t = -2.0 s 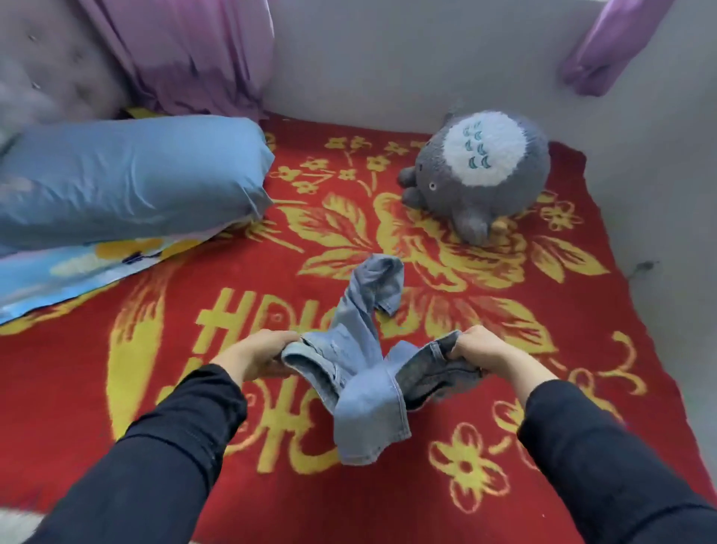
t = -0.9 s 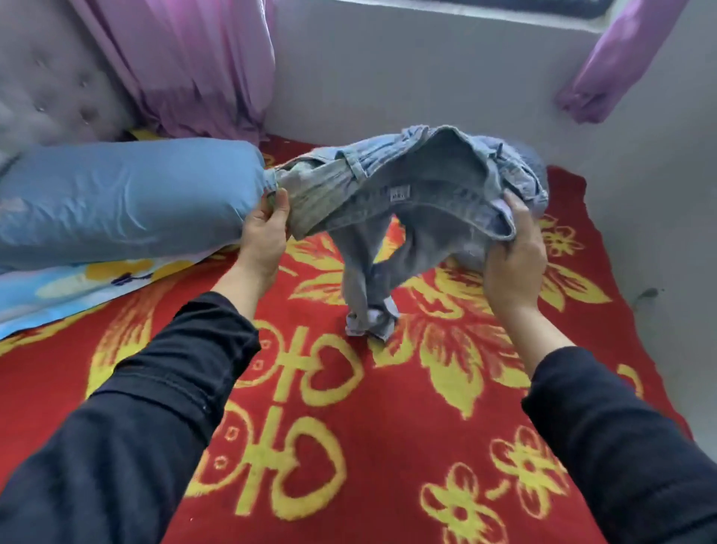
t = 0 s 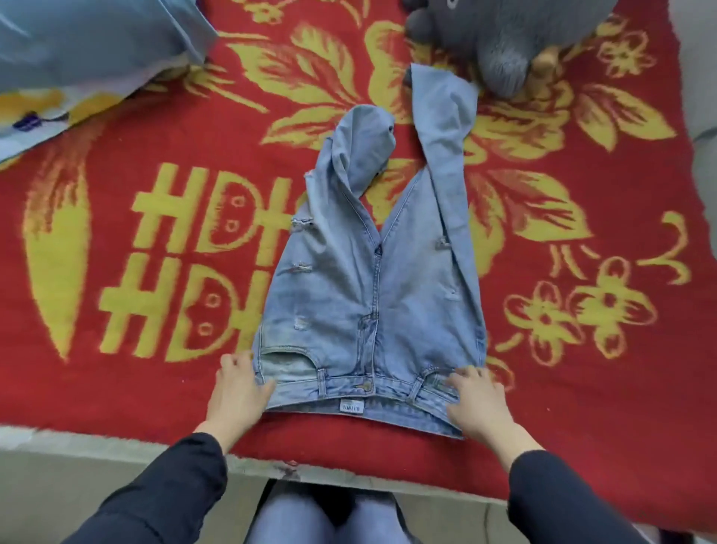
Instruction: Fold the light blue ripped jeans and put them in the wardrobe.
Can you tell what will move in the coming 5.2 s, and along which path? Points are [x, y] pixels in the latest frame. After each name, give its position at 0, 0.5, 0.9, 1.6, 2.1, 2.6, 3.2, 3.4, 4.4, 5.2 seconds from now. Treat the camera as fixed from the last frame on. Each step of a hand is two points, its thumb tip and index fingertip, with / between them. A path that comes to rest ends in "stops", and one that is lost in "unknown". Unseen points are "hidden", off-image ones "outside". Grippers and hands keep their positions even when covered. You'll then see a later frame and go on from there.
light blue ripped jeans: [375, 280] [377, 281] [380, 287] [382, 321] [371, 308] [371, 290] [381, 262] [367, 257] [370, 277] [406, 286]
left hand: [271, 381]/[252, 361] [279, 416]/[307, 379] [291, 400]/[315, 385] [333, 385]/[330, 394] [312, 221]/[316, 223] [339, 222]/[343, 223] [342, 115]/[347, 105] [326, 49]/[320, 34] [344, 203]/[341, 174] [366, 223]/[356, 180]
right hand: [452, 401]/[443, 378] [439, 432]/[432, 410] [413, 439]/[421, 411] [407, 371]/[407, 377] [369, 222]/[369, 218] [363, 166]/[367, 159] [387, 134]/[376, 140] [385, 124]/[388, 115] [410, 193]/[418, 178] [471, 149]/[508, 140]

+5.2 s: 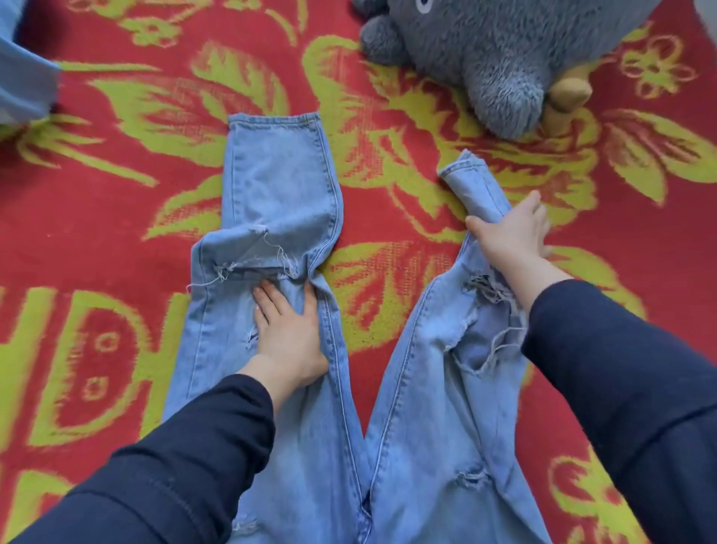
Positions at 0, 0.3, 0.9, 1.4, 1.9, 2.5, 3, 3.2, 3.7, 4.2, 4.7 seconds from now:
light blue ripped jeans: [392, 449] [392, 434] [379, 459] [351, 498] [375, 508] outside [252, 466] [256, 444] [295, 349] [297, 332] [296, 335]
left hand: [321, 347]/[302, 278] [326, 346]/[304, 278] [323, 347]/[304, 272] [448, 512]/[426, 448] outside outside outside [159, 484]/[127, 440] [196, 308]/[126, 269] [190, 301]/[129, 269] [179, 291]/[126, 264]
right hand: [471, 220]/[525, 203] [472, 119]/[463, 115] [504, 269]/[506, 284] [522, 382]/[522, 375] [516, 459]/[518, 452] [370, 409]/[376, 386] [236, 438]/[238, 387] [253, 360]/[256, 325] [257, 201]/[266, 181] [239, 122]/[254, 135] [338, 151]/[370, 152]

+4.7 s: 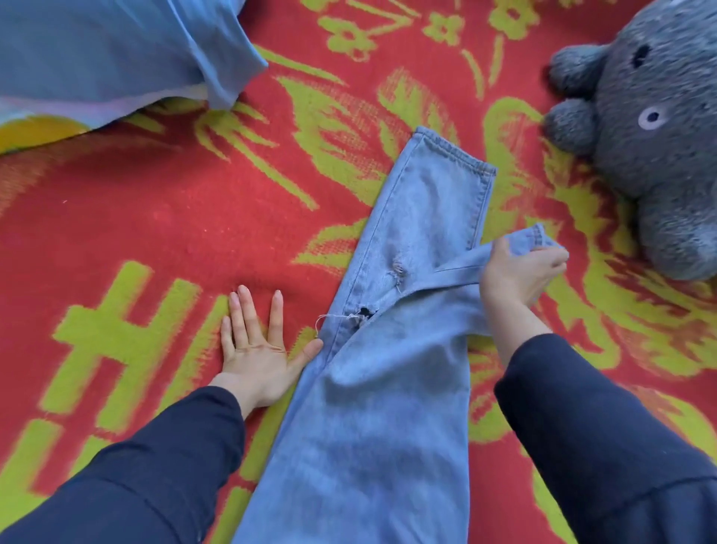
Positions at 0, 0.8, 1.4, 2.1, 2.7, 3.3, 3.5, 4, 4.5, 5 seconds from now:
light blue ripped jeans: [392, 393] [387, 365] [356, 449] [344, 535] outside outside outside [388, 523] [386, 479] outside
left hand: [323, 338]/[273, 287] [321, 336]/[274, 288] [316, 347]/[277, 293] outside outside outside outside [364, 461]/[354, 403] outside outside
right hand: [509, 242]/[538, 252] [397, 162]/[406, 157] [366, 454]/[382, 392] outside outside outside outside [419, 498]/[448, 435] outside outside

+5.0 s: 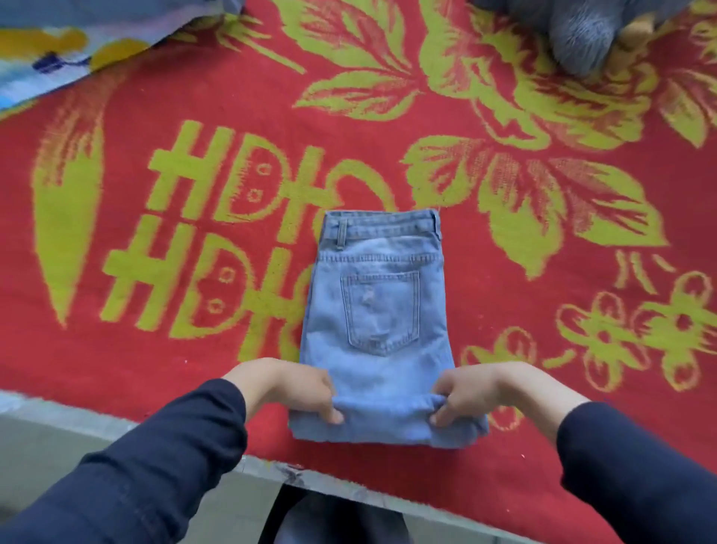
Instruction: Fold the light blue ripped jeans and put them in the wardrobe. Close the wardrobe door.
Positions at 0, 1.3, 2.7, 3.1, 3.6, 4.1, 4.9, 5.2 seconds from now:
light blue ripped jeans: [381, 331] [376, 346] outside outside outside outside outside outside
left hand: [339, 417]/[322, 411] [338, 298]/[347, 281] unknown
right hand: [433, 422]/[449, 420] [408, 309]/[413, 281] outside outside outside outside outside outside

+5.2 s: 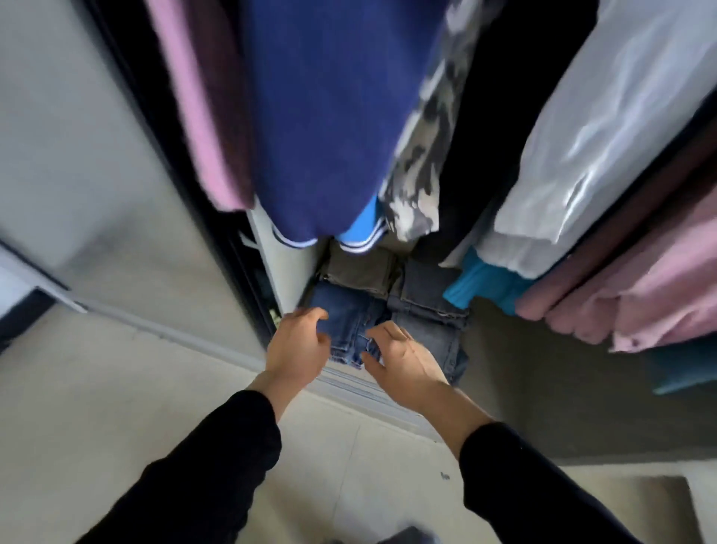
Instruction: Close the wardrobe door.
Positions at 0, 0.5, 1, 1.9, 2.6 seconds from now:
grey sliding wardrobe door: [101, 191] [101, 191] outside outside outside
left hand: [318, 332]/[325, 315] outside outside unknown
right hand: [365, 350]/[367, 331] outside unknown

